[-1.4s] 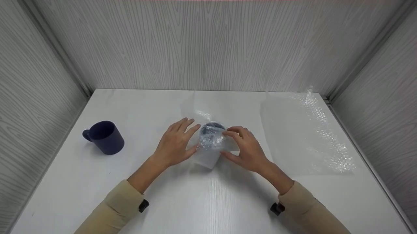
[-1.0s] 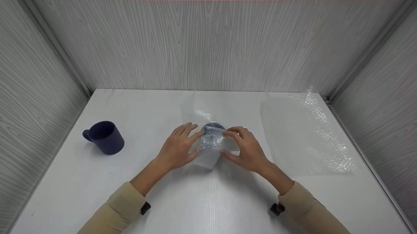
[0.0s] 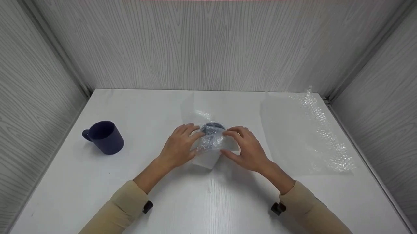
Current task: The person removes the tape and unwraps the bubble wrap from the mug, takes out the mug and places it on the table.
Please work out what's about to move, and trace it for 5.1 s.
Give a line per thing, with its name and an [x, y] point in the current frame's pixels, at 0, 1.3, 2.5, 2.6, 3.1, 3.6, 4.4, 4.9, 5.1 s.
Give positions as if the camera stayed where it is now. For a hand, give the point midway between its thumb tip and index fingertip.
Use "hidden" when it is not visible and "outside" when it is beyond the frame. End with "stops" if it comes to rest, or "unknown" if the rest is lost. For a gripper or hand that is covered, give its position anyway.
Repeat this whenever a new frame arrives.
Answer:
clear bubble wrap sheet: [210, 138] [212, 139] [214, 142] [213, 142] [214, 144] [215, 146] [215, 149] stops
right hand: [219, 140] [225, 135] [232, 146] [232, 148] [236, 156] [237, 164] [238, 173] stops

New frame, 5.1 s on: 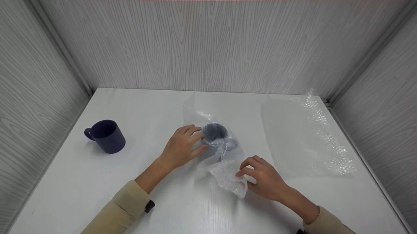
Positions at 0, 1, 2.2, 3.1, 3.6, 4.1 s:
left hand: [203, 138] [203, 138] [203, 138] [204, 139] [211, 141] [215, 141]
right hand: [240, 175] [240, 157] [224, 138] stops

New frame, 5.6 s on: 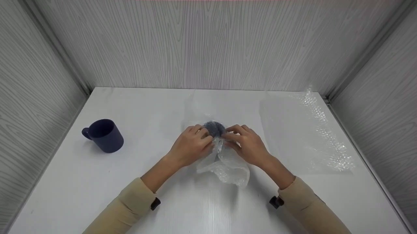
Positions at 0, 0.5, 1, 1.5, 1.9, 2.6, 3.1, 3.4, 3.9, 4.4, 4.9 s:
clear bubble wrap sheet: [216, 150] [216, 149] [214, 149] [212, 149] [208, 149] stops
left hand: [208, 139] [205, 138] [199, 138] [191, 142] [183, 146] [176, 156] [174, 160] [175, 159] [183, 153] [199, 145] [201, 138]

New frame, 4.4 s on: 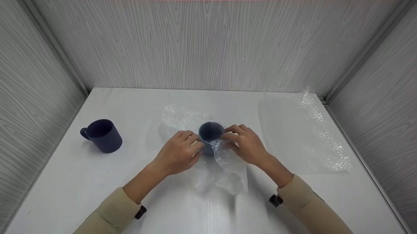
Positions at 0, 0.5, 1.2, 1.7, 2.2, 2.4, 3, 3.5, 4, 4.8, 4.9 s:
right hand: [220, 138] [220, 138] [220, 138] [221, 138] [225, 139] [226, 139] [231, 138] [239, 140] [248, 145] [254, 143] [254, 142]

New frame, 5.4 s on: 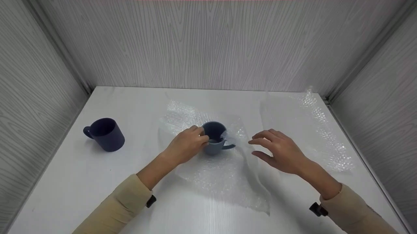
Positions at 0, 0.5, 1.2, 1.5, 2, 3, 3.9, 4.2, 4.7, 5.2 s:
left hand: [204, 140] [204, 140] [205, 140] [204, 140] [204, 140] [204, 140] [214, 137] [219, 134] [223, 132] [224, 133]
right hand: [248, 146] [234, 159] [234, 159] [240, 153] [245, 154] [241, 162] stops

